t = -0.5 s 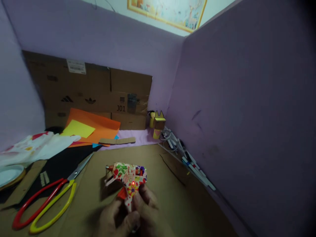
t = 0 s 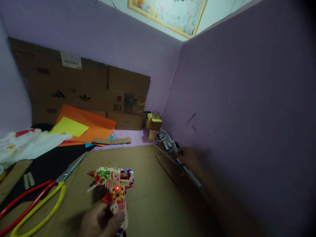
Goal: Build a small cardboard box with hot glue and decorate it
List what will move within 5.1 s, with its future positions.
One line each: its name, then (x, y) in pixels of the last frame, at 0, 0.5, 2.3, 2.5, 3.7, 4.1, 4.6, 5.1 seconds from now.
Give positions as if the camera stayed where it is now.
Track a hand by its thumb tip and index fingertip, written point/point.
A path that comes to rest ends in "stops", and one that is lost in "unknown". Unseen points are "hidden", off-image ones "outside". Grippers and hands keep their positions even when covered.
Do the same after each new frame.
long translucent glue stick: hidden hidden hidden hidden hidden (180, 183) (185, 197) (183, 196)
right hand: (173, 153)/(174, 156) (168, 154)/(169, 153) (171, 153)/(172, 150) (178, 158)/(181, 158) (178, 158)/(180, 158) (174, 185)/(165, 181) (164, 193)/(155, 188) (165, 194)/(155, 190)

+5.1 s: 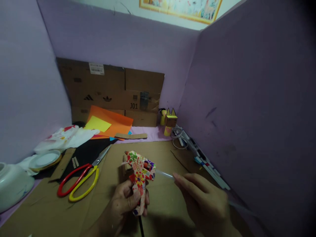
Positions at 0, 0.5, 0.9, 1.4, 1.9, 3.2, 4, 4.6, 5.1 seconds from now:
floral hot glue gun: (140, 170) (144, 175) (147, 178) (147, 178) (146, 178) (141, 172) (147, 173) (162, 159) (159, 165)
long translucent glue stick: (200, 186) (196, 194) (189, 194) (182, 195) (183, 191) (182, 188) (180, 189) (202, 167) (201, 168)
left hand: (143, 191)/(147, 188) (144, 198)/(148, 198) (147, 200)/(147, 208) (147, 202)/(146, 212) (146, 201)/(145, 210) (143, 193)/(148, 194) (146, 202)/(154, 205) (125, 182)/(120, 159) (132, 175)/(128, 157)
right hand: (181, 183)/(172, 178) (178, 187)/(170, 182) (174, 187)/(171, 194) (167, 182)/(169, 200) (169, 182)/(170, 192) unknown

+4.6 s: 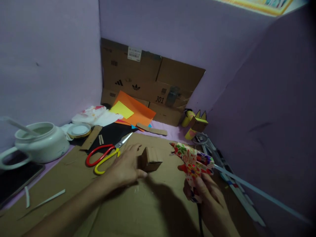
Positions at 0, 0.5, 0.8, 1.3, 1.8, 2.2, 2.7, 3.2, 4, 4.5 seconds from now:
floral hot glue gun: (193, 163) (185, 167) (182, 168) (182, 167) (181, 175) (178, 175) stops
long translucent glue stick: (257, 190) (248, 190) (246, 189) (263, 193) (258, 206) (234, 195) (232, 197) (232, 198) stops
left hand: (146, 172)/(142, 148) (152, 167)/(149, 149) (151, 163)/(147, 148) (151, 158)/(144, 147) (151, 160)/(145, 146) (152, 163)/(145, 145) stops
right hand: (194, 175)/(184, 173) (187, 180)/(184, 186) (186, 181)/(187, 195) (186, 181)/(175, 172) (179, 188)/(173, 173) (175, 188)/(168, 176) (172, 190)/(167, 179) (172, 191)/(167, 183) (172, 189)/(169, 185) (174, 189)/(171, 188)

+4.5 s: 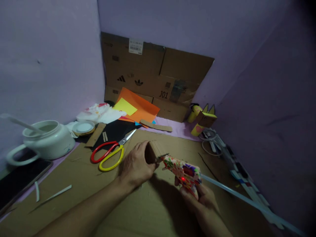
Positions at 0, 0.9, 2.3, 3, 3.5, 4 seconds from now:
floral hot glue gun: (184, 173) (189, 169) (186, 172) (183, 176) (183, 176) (179, 144)
long translucent glue stick: (248, 200) (256, 200) (258, 204) (252, 206) (254, 206) (224, 170)
right hand: (179, 187)/(176, 185) (184, 182)/(180, 181) (183, 186)/(179, 186) (179, 190)/(176, 188) (180, 190)/(176, 187) (176, 151)/(176, 153)

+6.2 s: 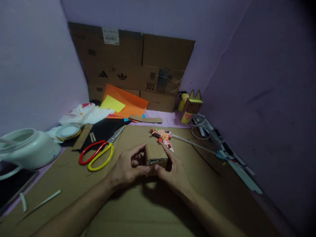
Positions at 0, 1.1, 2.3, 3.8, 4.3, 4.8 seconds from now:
small cardboard box: (157, 157) (153, 162) stops
left hand: (150, 168)/(148, 145) (145, 172)/(147, 155) (146, 173)/(149, 165) (144, 174)/(146, 175) stops
right hand: (156, 166)/(155, 140) (151, 172)/(150, 151) (152, 173)/(154, 161) (155, 175)/(157, 168) stops

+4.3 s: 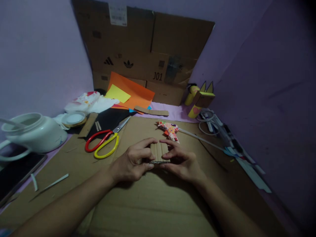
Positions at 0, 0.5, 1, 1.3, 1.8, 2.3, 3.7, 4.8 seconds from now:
left hand: (151, 165)/(153, 165) (152, 165)/(154, 165) (153, 165)/(154, 165) (153, 165)/(154, 166) (153, 165)/(154, 165) (153, 166)/(153, 166) (155, 158)/(150, 147) (155, 167)/(153, 155)
right hand: (162, 166)/(164, 160) (162, 166)/(164, 160) (162, 166)/(164, 160) (162, 166)/(164, 160) (162, 166)/(164, 160) (161, 166)/(164, 160) (155, 174)/(160, 145) (162, 172)/(164, 150)

